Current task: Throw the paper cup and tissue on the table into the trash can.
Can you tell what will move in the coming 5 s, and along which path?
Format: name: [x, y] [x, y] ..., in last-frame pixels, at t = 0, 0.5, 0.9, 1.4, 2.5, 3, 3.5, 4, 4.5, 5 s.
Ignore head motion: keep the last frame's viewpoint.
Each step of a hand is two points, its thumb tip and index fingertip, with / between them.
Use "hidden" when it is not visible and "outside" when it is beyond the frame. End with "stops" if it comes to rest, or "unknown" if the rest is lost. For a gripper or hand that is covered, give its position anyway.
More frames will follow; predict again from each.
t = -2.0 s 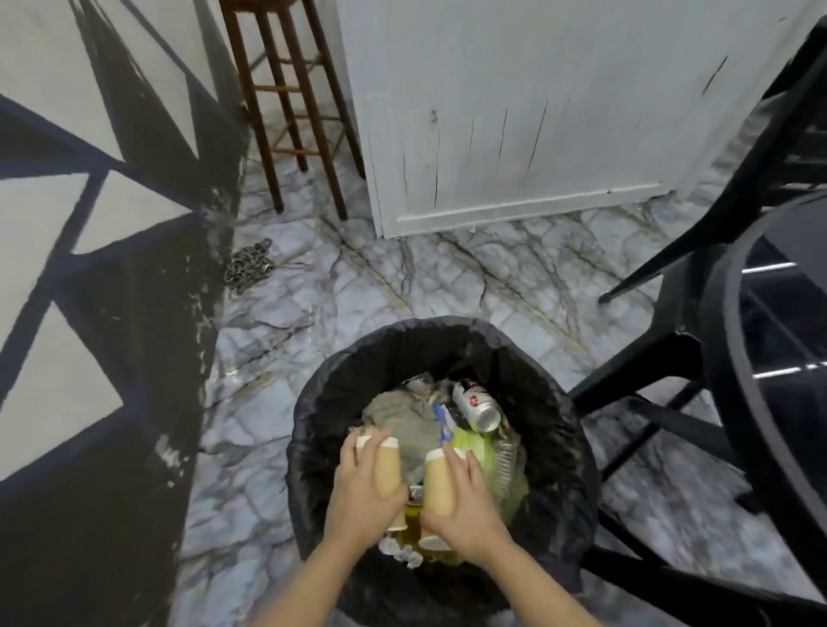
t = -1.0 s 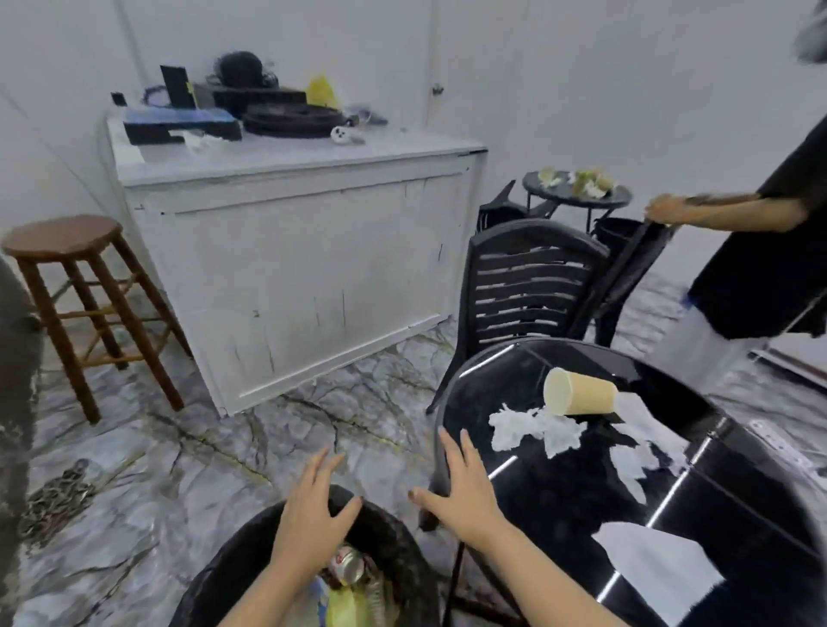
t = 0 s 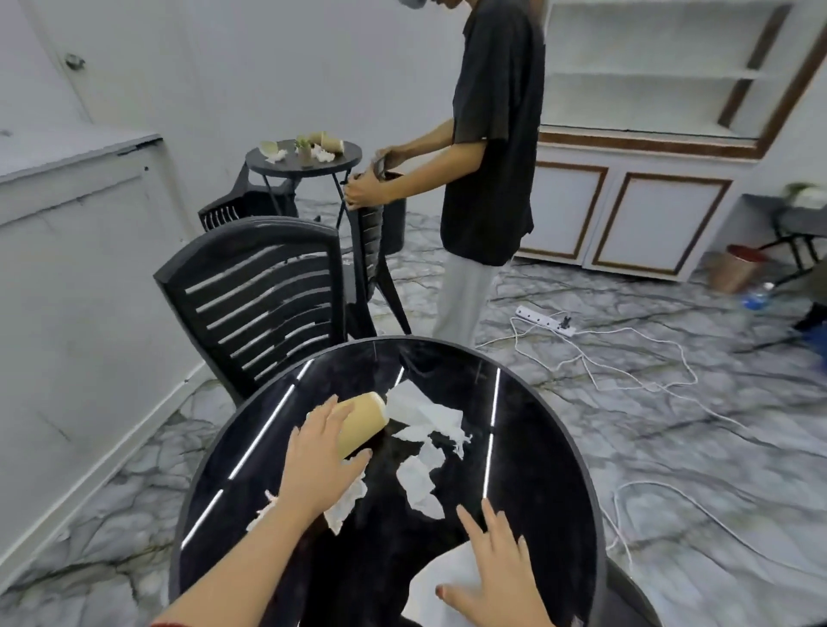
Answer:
tan paper cup: [358, 421] [356, 416] [351, 418] [275, 442] outside outside stops
flat white tissue: [442, 586] [440, 582] [455, 567] [383, 532] outside outside stops
small crumpled white tissue: [264, 513] [264, 513] [264, 513] [264, 513] [264, 513] [264, 513] [264, 513] [264, 513] [264, 513] [296, 509]
left hand: [369, 448]/[350, 403] [353, 450]/[354, 405] [346, 446]/[345, 404] [280, 473]/[261, 426] outside outside outside [239, 621]/[194, 561] [315, 532]/[282, 493] [304, 513]/[287, 488]
right hand: [431, 581]/[462, 495] [423, 610]/[435, 549] [459, 581]/[447, 547] [382, 536]/[368, 504] outside outside outside [351, 581]/[377, 483] [401, 506]/[420, 437] [387, 500]/[411, 436]

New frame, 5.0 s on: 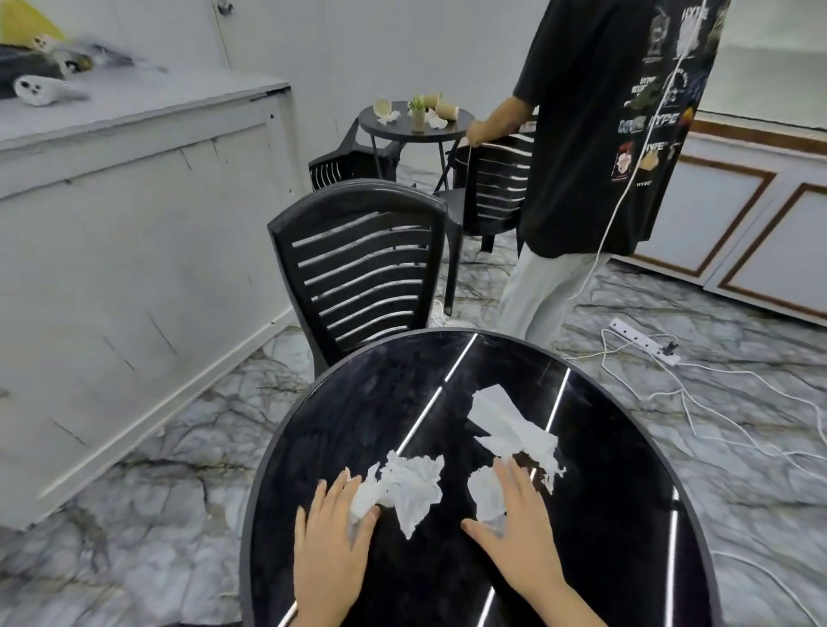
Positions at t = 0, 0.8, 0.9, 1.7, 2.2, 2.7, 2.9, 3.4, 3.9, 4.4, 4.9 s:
small crumpled white tissue: [366, 496] [349, 499] [340, 509] outside outside outside outside hidden hidden hidden hidden
small folded white tissue: [486, 495] [473, 497] [461, 494] outside outside outside outside hidden hidden hidden hidden
long torn white tissue: [514, 430] [514, 430] [514, 430] [514, 430] [514, 430] [514, 430] [514, 430] [514, 430] [514, 430] [514, 430] [495, 417]
left hand: [374, 506]/[360, 473] [344, 507]/[354, 489] [337, 516]/[345, 497] outside outside outside outside outside [330, 579]/[304, 517] [452, 481]/[436, 443] [442, 467]/[424, 433]
right hand: [462, 518]/[499, 454] [465, 508]/[466, 479] [450, 505]/[450, 476] outside outside outside outside outside [425, 581]/[469, 489] [507, 476]/[536, 421] [489, 437]/[512, 392]

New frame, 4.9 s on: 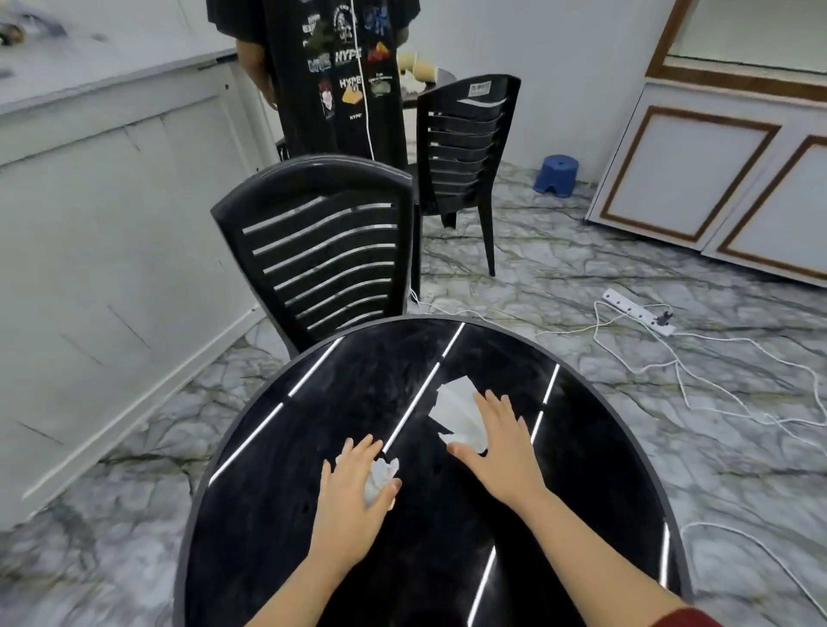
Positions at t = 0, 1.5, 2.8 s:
crumpled white tissue: [380, 480] [286, 525] outside
long torn white tissue: [460, 414] [365, 460] outside
left hand: [397, 474]/[380, 436] [291, 524]/[290, 496] outside
right hand: [449, 438]/[477, 386] [368, 481]/[362, 461] outside

